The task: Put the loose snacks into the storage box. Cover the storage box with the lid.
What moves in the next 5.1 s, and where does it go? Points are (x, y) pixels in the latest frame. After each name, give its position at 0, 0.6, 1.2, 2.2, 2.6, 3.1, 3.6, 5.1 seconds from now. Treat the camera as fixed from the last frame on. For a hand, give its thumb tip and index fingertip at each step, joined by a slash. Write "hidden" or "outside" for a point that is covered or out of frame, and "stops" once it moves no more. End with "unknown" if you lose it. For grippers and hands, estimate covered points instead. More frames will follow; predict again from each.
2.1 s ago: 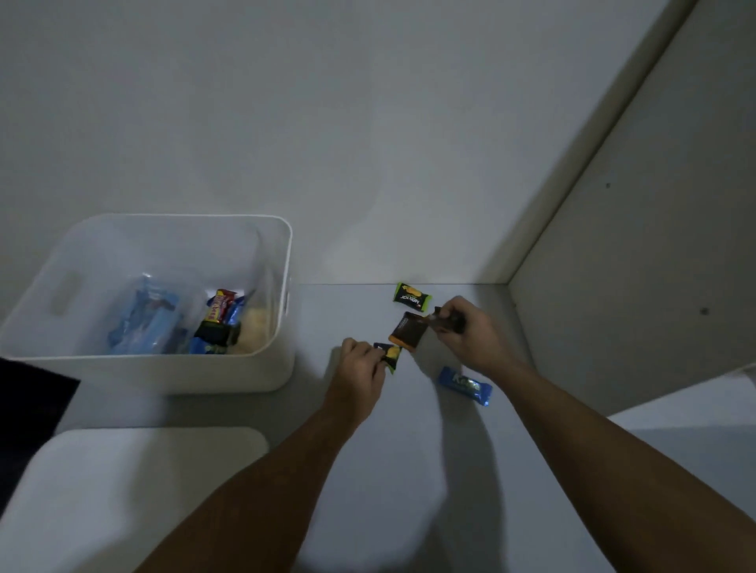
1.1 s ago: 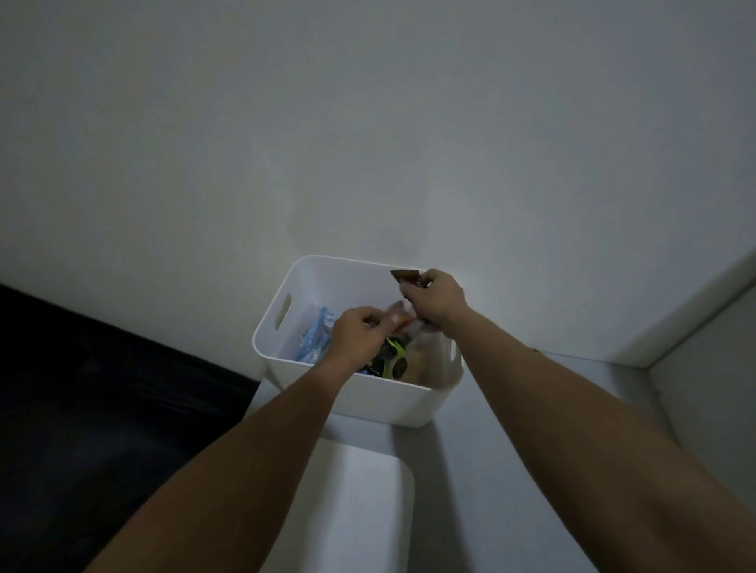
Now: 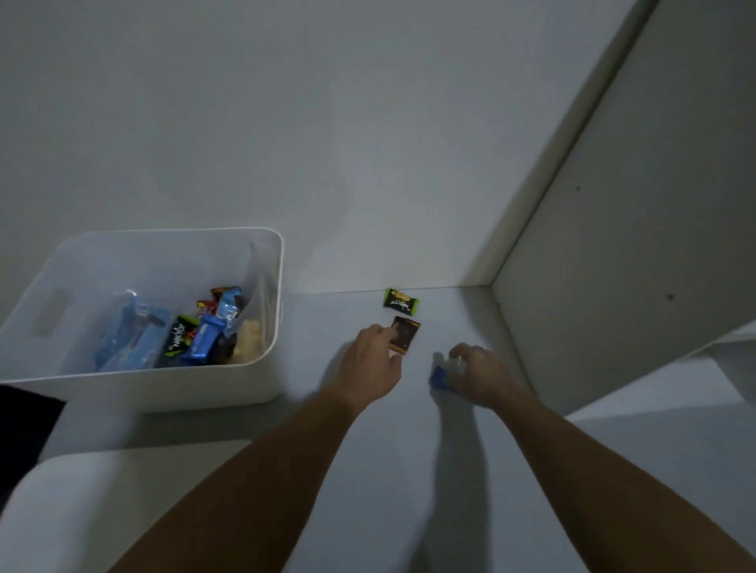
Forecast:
brown snack packet with orange edge: (403, 334) (400, 335) (371, 336) hidden hidden hidden hidden hidden
blue snack packet: (442, 378) (413, 305) (394, 309) (242, 302) (242, 302) (242, 302) (242, 302) hidden
green and black snack packet: (400, 301) (396, 303) (385, 305) hidden hidden hidden hidden hidden
white storage box lid: (112, 520) (112, 520) (112, 520) (112, 520) (112, 520) outside outside (151, 297)
left hand: (396, 354)/(394, 334) (416, 358)/(396, 342) (376, 343)/(365, 329) (113, 299)/(113, 295) outside (6, 543)/outside outside (34, 290)/(48, 280)
right hand: (449, 378)/(453, 359) (422, 311)/(424, 297) (398, 312)/(400, 292) (193, 259)/(232, 234) (273, 308)/(277, 302) (251, 500)/(243, 509) (234, 522)/(243, 514) (274, 270)/(269, 280)

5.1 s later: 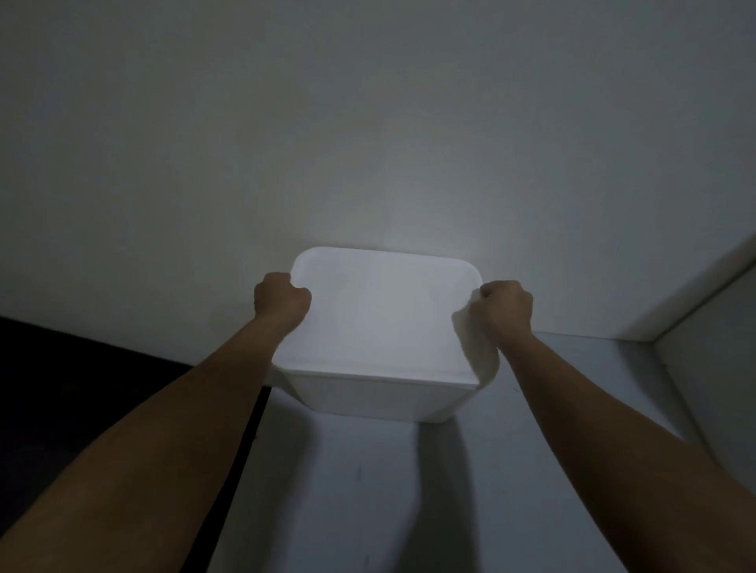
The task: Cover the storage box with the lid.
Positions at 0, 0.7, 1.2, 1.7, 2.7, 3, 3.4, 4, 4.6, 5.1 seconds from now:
left hand: (298, 296)/(298, 289) (363, 316)/(351, 287) (340, 305)/(327, 276) (343, 283)/(329, 257) (351, 350)/(331, 274) (344, 382)/(347, 281) (370, 383)/(359, 298) (346, 317)/(338, 298) (342, 313)/(308, 289) (352, 390)/(356, 303)
right hand: (485, 305)/(479, 313) (433, 314)/(445, 292) (420, 327)/(435, 300) (422, 292)/(453, 270) (411, 376)/(428, 292) (407, 395)/(421, 298) (394, 390)/(421, 305) (416, 340)/(449, 305) (410, 347)/(474, 305) (433, 403)/(457, 314)

